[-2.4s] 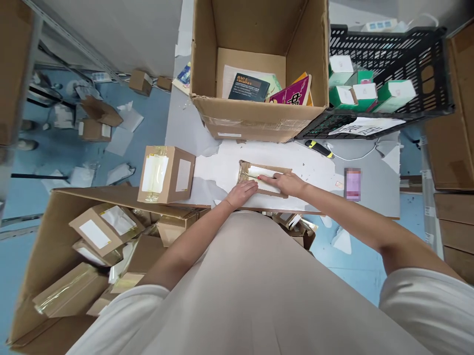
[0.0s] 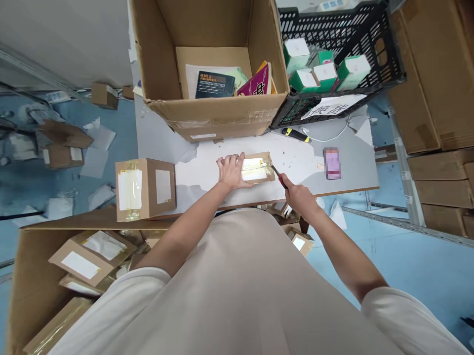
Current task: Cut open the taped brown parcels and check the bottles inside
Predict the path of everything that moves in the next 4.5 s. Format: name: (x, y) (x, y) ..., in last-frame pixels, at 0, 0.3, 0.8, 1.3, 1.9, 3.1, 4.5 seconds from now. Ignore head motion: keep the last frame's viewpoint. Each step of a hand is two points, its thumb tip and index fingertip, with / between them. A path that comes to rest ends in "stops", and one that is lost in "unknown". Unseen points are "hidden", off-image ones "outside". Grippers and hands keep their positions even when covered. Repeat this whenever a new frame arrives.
small taped brown parcel: (249, 169) (248, 169) (247, 169) (238, 168) (241, 166) (239, 167) (236, 168)
red and black utility knife: (281, 179) (279, 183) (280, 189) (261, 178) (263, 193) (270, 172) (276, 177)
left hand: (251, 184)/(243, 153) (251, 184)/(243, 153) (253, 183)/(243, 153) (232, 185)/(223, 169) (229, 151)/(229, 139) (241, 185)/(232, 155) (229, 189)/(204, 160)
right hand: (287, 190)/(283, 173) (284, 197)/(282, 179) (287, 203)/(287, 186) (259, 179)/(257, 176) (264, 192)/(263, 190) (276, 182)/(271, 166) (271, 182)/(272, 178)

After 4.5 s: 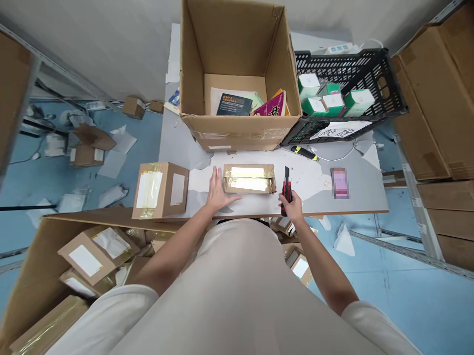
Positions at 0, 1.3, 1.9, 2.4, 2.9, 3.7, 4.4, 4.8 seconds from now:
small taped brown parcel: (249, 178) (253, 189) (254, 188) (254, 178) (253, 178) (255, 178) stops
red and black utility knife: (286, 190) (281, 200) (285, 184) (263, 176) (251, 177) (292, 183) (292, 190) (289, 192)
left hand: (240, 198)/(220, 169) (234, 211)/(231, 200) (233, 192)/(230, 192) (241, 193)/(247, 188) (242, 193)/(247, 188) (242, 191)/(247, 187) (257, 197)/(252, 168) (256, 191)/(253, 164)
right hand: (281, 195)/(282, 191) (275, 211)/(278, 205) (277, 186)/(281, 191) (270, 182)/(263, 172) (259, 180)/(242, 177) (302, 186)/(283, 182) (293, 195)/(292, 180) (290, 194)/(291, 180)

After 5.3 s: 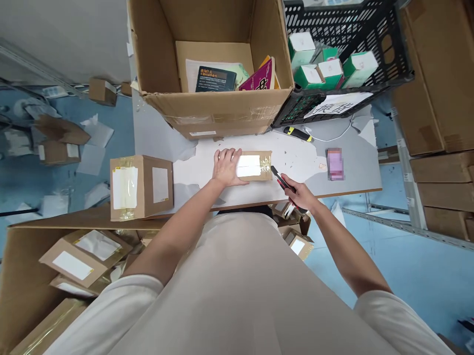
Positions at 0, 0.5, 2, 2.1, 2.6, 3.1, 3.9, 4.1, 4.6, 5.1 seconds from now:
small taped brown parcel: (247, 166) (247, 165) (244, 172) (245, 172) (243, 171) (233, 170) stops
red and black utility knife: (284, 183) (292, 186) hidden (256, 187) (260, 203) (255, 170) (252, 180) (249, 176) (249, 184) (255, 199)
left hand: (248, 181)/(241, 151) (248, 182)/(242, 150) (230, 186)/(230, 173) (230, 183)/(227, 167) (237, 156)/(233, 147) (217, 175)/(203, 163) (239, 188)/(232, 157) stops
right hand: (286, 191)/(281, 175) (289, 185)/(291, 168) unknown

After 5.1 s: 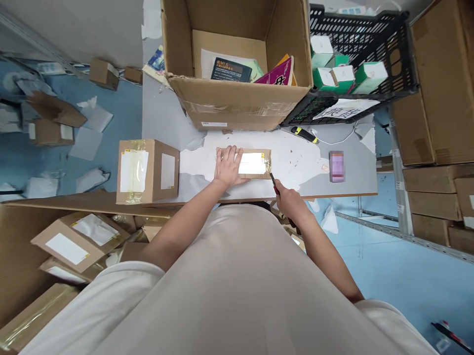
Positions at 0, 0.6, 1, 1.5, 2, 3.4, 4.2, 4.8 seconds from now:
red and black utility knife: (276, 186) (289, 171) (286, 184) stops
left hand: (250, 179)/(242, 149) (244, 187)/(243, 169) (242, 194)/(241, 175) (242, 198)/(242, 175) (223, 182)/(222, 152) (229, 183)/(211, 155) (232, 185)/(223, 166) (234, 183)/(224, 167)
right hand: (279, 195)/(276, 181) (285, 182)/(286, 169) (273, 164)/(278, 149) (254, 143)/(257, 141) (258, 175)/(252, 162) (270, 174)/(267, 160) (261, 175)/(255, 160) (259, 170)/(257, 146)

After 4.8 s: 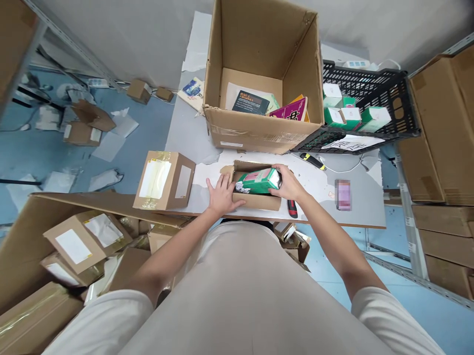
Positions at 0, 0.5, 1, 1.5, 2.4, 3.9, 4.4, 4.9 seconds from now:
small taped brown parcel: (256, 187) (259, 187) (250, 163) (256, 159) stops
green product box: (258, 180) (255, 181) (287, 178) (293, 196) (264, 200) (262, 194) (258, 199) (262, 197)
left hand: (244, 200)/(236, 184) (248, 206)/(240, 185) (251, 184)/(239, 166) (269, 190)/(264, 184) (256, 210)/(257, 189) (258, 207)/(257, 183) (260, 209)/(259, 188) (260, 211)/(259, 188)
right hand: (269, 190)/(270, 168) (249, 189)/(250, 174) (292, 188)/(301, 170) (290, 211)/(314, 199) (272, 206)/(270, 190) (274, 200)/(268, 192) (259, 200)/(256, 193) (260, 203)/(267, 194)

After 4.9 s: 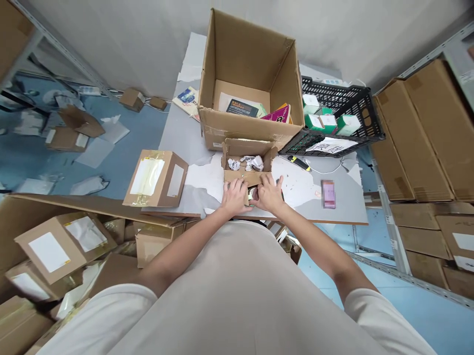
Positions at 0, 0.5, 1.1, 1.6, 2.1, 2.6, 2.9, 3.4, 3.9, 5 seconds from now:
green product box: (253, 192) (246, 192) (246, 178) (246, 178) (246, 178) (246, 178) (246, 178) (246, 178) (244, 192) (247, 196)
pale green bottle: (256, 193) (264, 186) (269, 158) (278, 159) (292, 160) (296, 164) (300, 167) (284, 176) (278, 170) (259, 190)
left hand: (251, 206)/(250, 184) (252, 205)/(247, 180) (260, 194)/(249, 173) (257, 188)/(256, 179) (280, 193)/(270, 181) (293, 199)/(271, 182) (278, 197)/(274, 185) (251, 192)/(270, 190) (253, 199)/(247, 182) (254, 204)/(248, 187)
right hand: (251, 198)/(258, 190) (278, 189)/(270, 166) (301, 130)/(284, 120) (301, 138)/(293, 124) (323, 138)/(305, 127) (317, 141)/(313, 133) (347, 142)/(321, 135) (321, 155)/(309, 144) (311, 160)/(312, 154) (260, 197)/(264, 185)

